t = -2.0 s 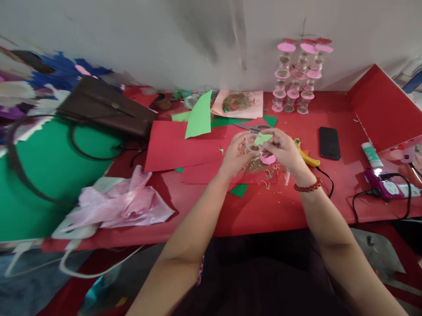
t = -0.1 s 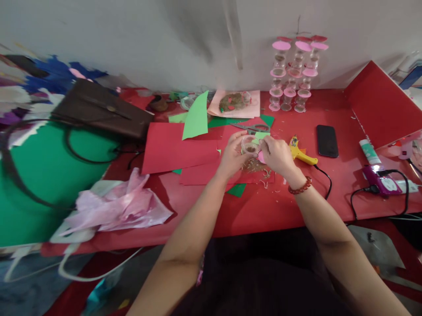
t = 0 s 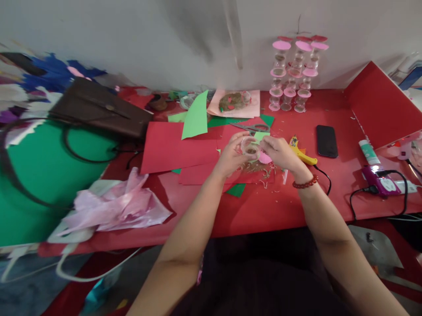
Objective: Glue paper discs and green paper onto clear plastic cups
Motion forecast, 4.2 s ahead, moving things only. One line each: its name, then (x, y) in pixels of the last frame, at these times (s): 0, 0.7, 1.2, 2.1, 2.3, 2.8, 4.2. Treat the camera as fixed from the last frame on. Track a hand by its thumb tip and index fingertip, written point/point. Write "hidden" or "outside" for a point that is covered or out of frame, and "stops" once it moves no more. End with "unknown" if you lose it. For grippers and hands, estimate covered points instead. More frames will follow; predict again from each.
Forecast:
clear plastic cup hourglass with green base: (250, 147) (251, 149) (255, 158) (252, 150) (252, 148) (253, 150) (256, 157)
left hand: (258, 156)/(255, 141) (257, 159)/(256, 142) (259, 167)/(260, 149) (258, 161)/(258, 143) (259, 160)/(257, 141) (259, 156)/(257, 138) (262, 163)/(262, 150)
right hand: (261, 144)/(264, 152) (258, 142)/(262, 148) (269, 140)/(264, 143) (259, 141)/(264, 150) (264, 131)/(269, 140) (259, 140)/(258, 141) (262, 135)/(265, 145)

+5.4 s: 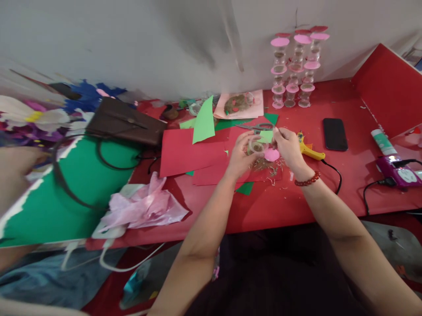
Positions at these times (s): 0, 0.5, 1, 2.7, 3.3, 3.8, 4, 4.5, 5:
clear plastic cup hourglass with green base: hidden (258, 149) (256, 148) (260, 150) (251, 142) (250, 140) (249, 141) (249, 140) (254, 146)
right hand: (270, 129)/(273, 140) (270, 139)/(271, 146) (266, 139)/(270, 145) (262, 130)/(273, 141) (252, 137)/(264, 148) (259, 136)/(263, 145) (255, 140)/(263, 147) (270, 137)/(270, 140) (265, 138)/(268, 146)

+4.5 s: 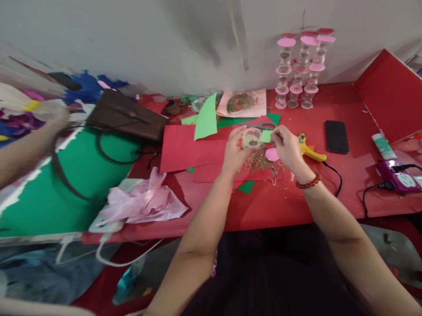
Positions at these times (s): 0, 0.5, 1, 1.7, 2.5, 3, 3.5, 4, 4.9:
clear plastic cup hourglass with green base: (252, 139) (257, 145) (258, 144) (242, 136) (245, 136) (259, 149) (267, 161) (255, 147) (257, 145)
yellow hot glue gun: (308, 150) (308, 150) (308, 150) (303, 149) (313, 112) (299, 128) (292, 137) (312, 122) (282, 143)
left hand: (259, 147)/(252, 131) (266, 153)/(262, 137) (265, 154)/(262, 137) (246, 135)/(245, 125) (250, 135)/(247, 127) (257, 149)/(263, 140) (260, 164)/(273, 153) (251, 148)/(259, 140) (263, 152)/(258, 142)
right hand: (273, 137)/(273, 139) (268, 138)/(271, 145) (267, 132)/(273, 142) (315, 156)/(312, 150) (301, 121)/(304, 124) (297, 126)/(290, 140) (294, 134)/(285, 149) (312, 122)/(299, 134) (284, 147)/(278, 159)

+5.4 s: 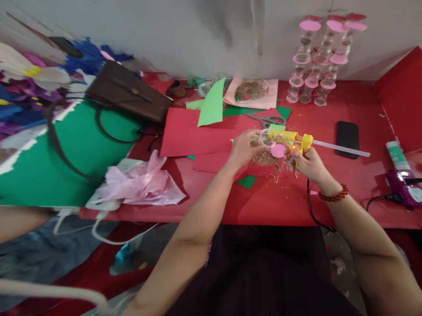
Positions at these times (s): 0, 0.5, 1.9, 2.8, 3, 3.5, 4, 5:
clear plastic cup hourglass with green base: (263, 139) (264, 140) (261, 137) (258, 134) (257, 134) (256, 132) stops
left hand: (270, 148)/(266, 135) (270, 148)/(266, 135) (268, 147)/(264, 134) (264, 143)/(260, 132) stops
right hand: (290, 146)/(286, 159) (287, 147)/(288, 158) (282, 151)/(288, 162) (278, 153)/(284, 160) (278, 154)/(283, 160) (279, 153)/(280, 158) stops

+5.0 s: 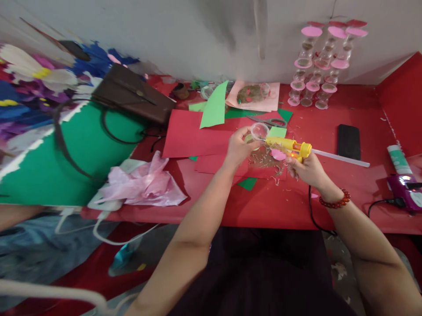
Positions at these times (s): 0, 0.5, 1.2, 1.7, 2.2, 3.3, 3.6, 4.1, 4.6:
clear plastic cup hourglass with green base: (256, 133) (255, 132) (254, 132) (254, 131) (255, 132) (258, 135) (259, 136) (263, 139) (264, 141)
yellow hot glue gun: (291, 147) (294, 146) (296, 145) (297, 143) (299, 141) stops
left hand: (265, 142)/(259, 134) (264, 141)/(257, 132) (264, 140)/(255, 130) (262, 140)/(256, 130) (264, 141)/(256, 129) (267, 144)/(259, 131) (267, 145)/(262, 132) (270, 147)/(263, 134) (272, 149)/(265, 136)
right hand: (280, 155)/(281, 159) (283, 153)/(290, 165) (284, 152)/(292, 163) (286, 150)/(296, 163) (289, 148)/(299, 164) (292, 145)/(300, 164) stops

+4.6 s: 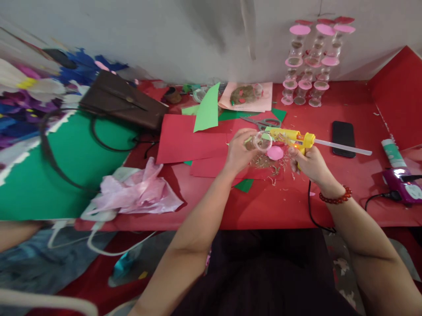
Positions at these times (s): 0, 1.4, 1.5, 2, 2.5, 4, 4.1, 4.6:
clear plastic cup hourglass with green base: (259, 141) (259, 142) (259, 142) (257, 139) (247, 131) hidden (254, 140) (252, 144)
yellow hot glue gun: (295, 138) (290, 143) (290, 144) (302, 135) (307, 150) stops
small light green paper square: (270, 134) (270, 134) (270, 134) (270, 134) (270, 134) (261, 135) (260, 136) (254, 138)
left hand: (267, 149)/(259, 136) (268, 150)/(261, 137) (268, 150)/(261, 137) (261, 147)/(257, 134) (255, 136)/(247, 127) unknown
right hand: (285, 145)/(294, 161) (278, 152)/(290, 165) (280, 150)/(291, 165) (292, 141)/(297, 147) (317, 152)/(310, 146) (268, 151)/(261, 148) (267, 152)/(259, 149) (255, 160)/(252, 137)

